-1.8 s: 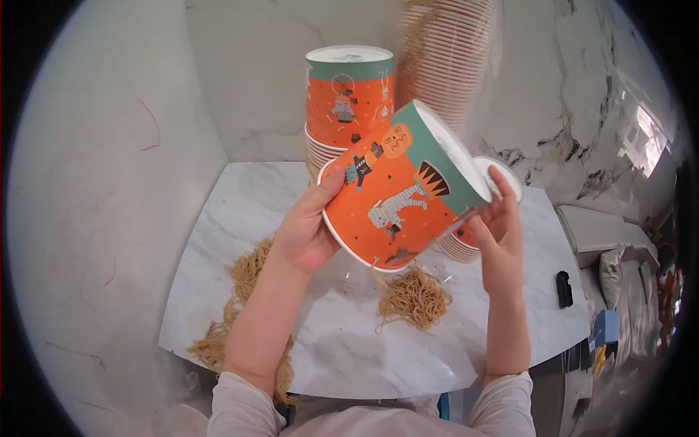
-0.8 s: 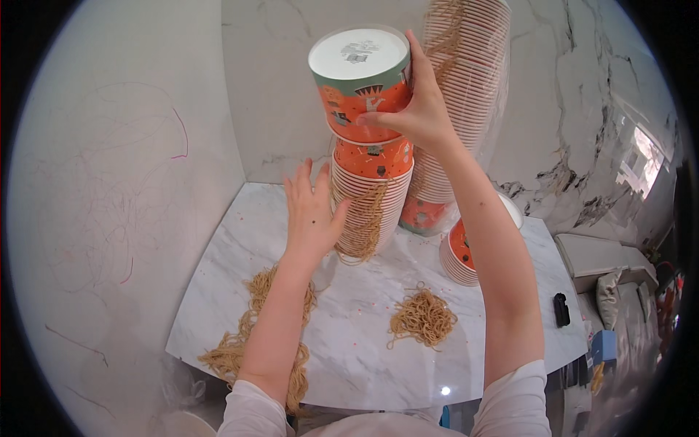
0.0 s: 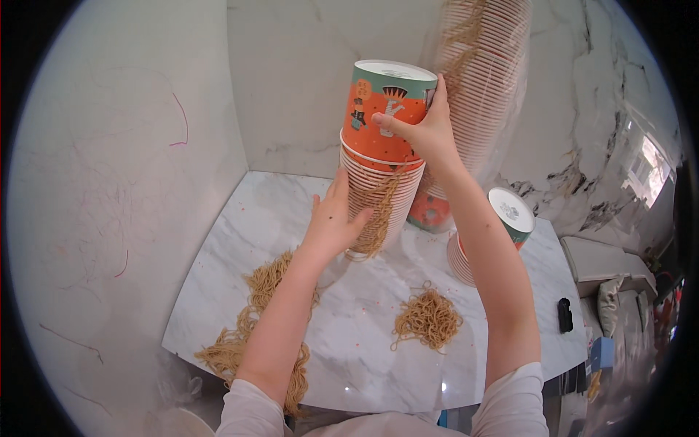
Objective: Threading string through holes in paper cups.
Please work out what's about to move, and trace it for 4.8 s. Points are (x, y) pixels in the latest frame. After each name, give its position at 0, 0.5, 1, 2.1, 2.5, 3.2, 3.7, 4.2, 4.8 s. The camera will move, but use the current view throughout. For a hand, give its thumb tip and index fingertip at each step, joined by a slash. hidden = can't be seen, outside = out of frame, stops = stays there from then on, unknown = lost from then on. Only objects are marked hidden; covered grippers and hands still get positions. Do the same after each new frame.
orange Halloween paper cup: (389, 111) (388, 116) (392, 120) (394, 128) stops
orange Halloween paper cup: (505, 224) (505, 224) (505, 224) (497, 227) (503, 219) (485, 210) (407, 253) (399, 260) (405, 263)
left hand: (369, 211)/(339, 168) (370, 212)/(339, 166) (368, 205)/(355, 161) (377, 203)/(382, 196) (399, 243)/(400, 241) (436, 241)/(424, 193) (418, 229)/(411, 222) (383, 273)/(372, 264) (389, 257)/(366, 273)
right hand: (378, 118)/(439, 78) (375, 121)/(441, 83) (381, 124)/(444, 99) (504, 223)/(511, 206) (512, 220)/(519, 203) (518, 254)/(549, 233) (443, 284)/(453, 275) (431, 280)/(445, 281) (437, 293)/(446, 284)

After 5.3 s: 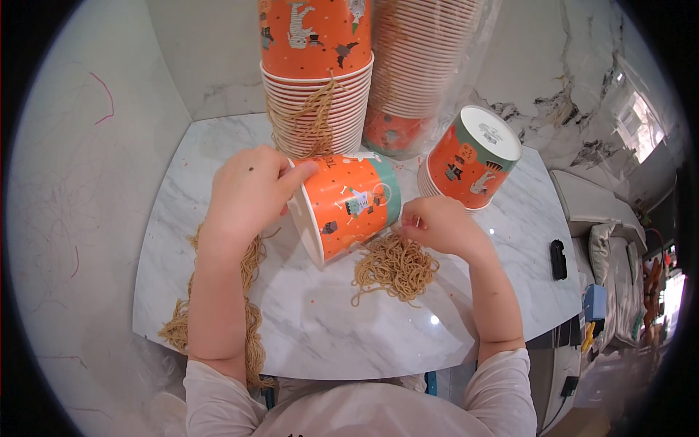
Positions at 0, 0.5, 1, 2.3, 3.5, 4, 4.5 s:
orange Halloween paper cup: (344, 205) (349, 192) stops
piece of tan string: hidden (425, 221) (422, 226) (446, 165) (396, 217) (391, 211) (391, 210)
left hand: (311, 172)/(286, 200) (364, 187)/(343, 155) (425, 241)/(408, 221) (237, 111)/(240, 102) (377, 215)/(367, 234) (379, 207)/(367, 223) (381, 197)/(362, 222)
right hand: (405, 232)/(411, 225) (437, 215)/(440, 209) (424, 219)/(435, 215) (487, 180)/(483, 184) (388, 232)/(390, 200) (399, 219)/(400, 215) (402, 216)/(400, 210)

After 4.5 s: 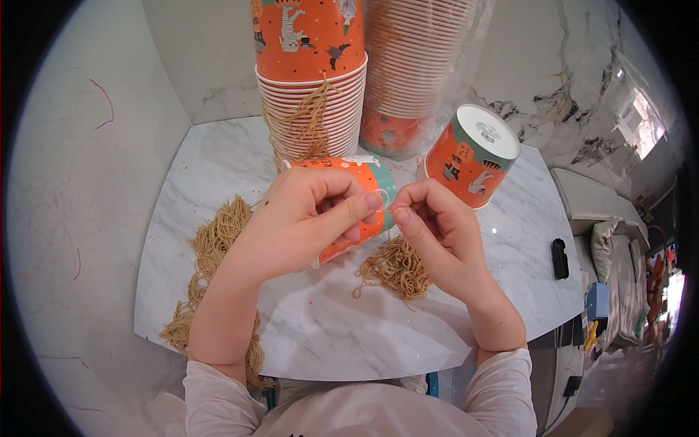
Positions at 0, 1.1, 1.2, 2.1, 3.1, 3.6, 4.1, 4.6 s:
orange Halloween paper cup: (341, 197) (341, 197) (341, 197) (351, 205) (378, 199) (375, 202) (347, 190) (344, 192)
piece of tan string: (387, 211) (389, 213) (390, 213) (380, 219) (390, 213) (390, 213) (396, 203) (405, 200)
left hand: (375, 198)/(358, 223) (383, 202)/(374, 228) (382, 202)/(375, 228) (333, 198)/(306, 186) (370, 197)/(356, 139) (374, 198)/(358, 137) (378, 194)/(375, 157) (390, 206)/(400, 184)
right hand: (398, 216)/(396, 211) (395, 224)/(396, 212) (396, 220)/(395, 212) (386, 228)/(388, 220) (404, 220)/(405, 210) (400, 221)/(404, 209) (400, 216)/(408, 205) (409, 207)/(416, 198)

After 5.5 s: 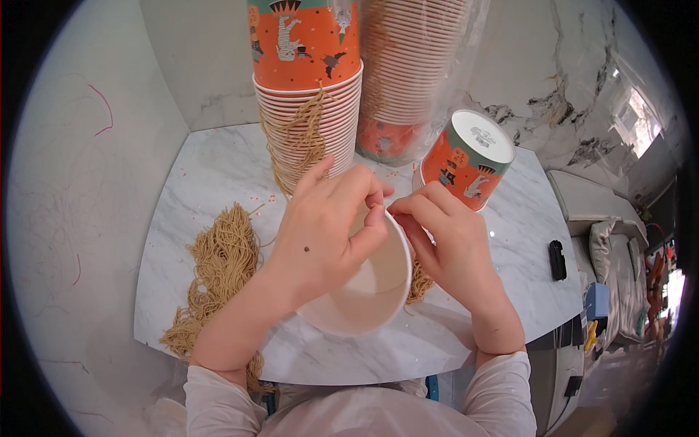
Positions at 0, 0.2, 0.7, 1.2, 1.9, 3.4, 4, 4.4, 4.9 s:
orange Halloween paper cup: (358, 271) (362, 279) (369, 308) (389, 315) (389, 321) stops
piece of tan string: (387, 210) (387, 215) (384, 227) (380, 240) (360, 236) (367, 232) (369, 234) (377, 237) (377, 225)
left hand: (374, 211)/(369, 202) (377, 215)/(369, 206) (374, 216)/(367, 208) (377, 215)/(373, 217) (349, 222)/(347, 208) (361, 247)/(355, 235) (366, 238)/(368, 227) (370, 236)/(374, 235) (374, 217)/(375, 217)
right hand: (404, 225)/(399, 210) (408, 224)/(405, 212) (394, 229)/(388, 227) (385, 233)/(380, 236) (378, 244)/(374, 243) (389, 232)/(383, 220) (386, 241)/(380, 219) (396, 248)/(387, 239) (378, 248)/(385, 226)

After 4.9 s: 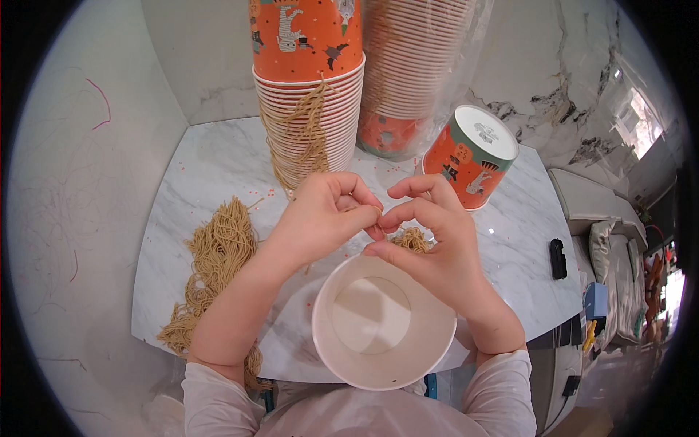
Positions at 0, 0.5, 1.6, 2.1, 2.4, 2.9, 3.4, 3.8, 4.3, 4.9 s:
orange Halloween paper cup: (383, 319) (383, 319) (383, 319) (388, 299) (390, 302) (386, 300) (386, 296) (390, 299) (385, 292) (382, 289)
piece of tan string: (379, 221) (379, 222) (385, 221) (397, 211) (400, 213) (398, 211) (396, 208) (398, 215) (398, 207) (394, 204)
left hand: (376, 213)/(376, 213) (374, 211)/(373, 210) (381, 207)/(382, 199) (397, 200)/(395, 192) (395, 206)/(390, 201) (392, 200)/(387, 199) (389, 205)/(380, 198) (392, 201)/(383, 189) (396, 209)/(390, 203) (388, 197)/(388, 195)
right hand: (379, 244)/(387, 222) (385, 237)/(387, 221) (394, 224)/(398, 214) (410, 202)/(407, 195) (408, 207)/(413, 198) (409, 211)/(412, 202) (405, 219)/(410, 208) (408, 212)/(405, 208) (405, 207)/(404, 205) (394, 213)/(400, 203)

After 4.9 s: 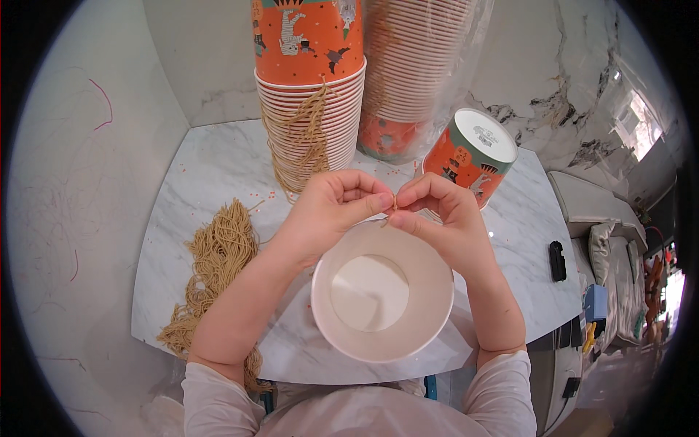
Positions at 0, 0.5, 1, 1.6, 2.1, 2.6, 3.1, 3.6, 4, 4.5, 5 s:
orange Halloween paper cup: (382, 291) (382, 293) (379, 283) (378, 282) (373, 292) (376, 297) (376, 299) (376, 299) (376, 299) (376, 299) (381, 310)
piece of tan string: (394, 206) (392, 205) (392, 202) (386, 211) (363, 216) (367, 218) (381, 212) (381, 208) (378, 212) (372, 217) (381, 213)
left hand: (388, 199)/(389, 197) (387, 191)/(387, 196) (381, 186)/(382, 190) (384, 197)/(386, 189) (360, 200)/(362, 195) (364, 203)/(368, 193) (378, 189)/(384, 185) (370, 217)/(365, 198) (376, 201)/(369, 198) (373, 196)/(364, 202) (375, 188)/(369, 189)
right hand: (394, 215)/(400, 205) (393, 218)/(397, 202) (402, 205)/(402, 198) (396, 206)/(397, 201) (386, 223)/(385, 217) (390, 230)/(387, 224) (381, 218)/(388, 218) (391, 206)/(391, 210) (389, 215)/(385, 215) (384, 219)/(380, 220) (385, 208)/(381, 215)

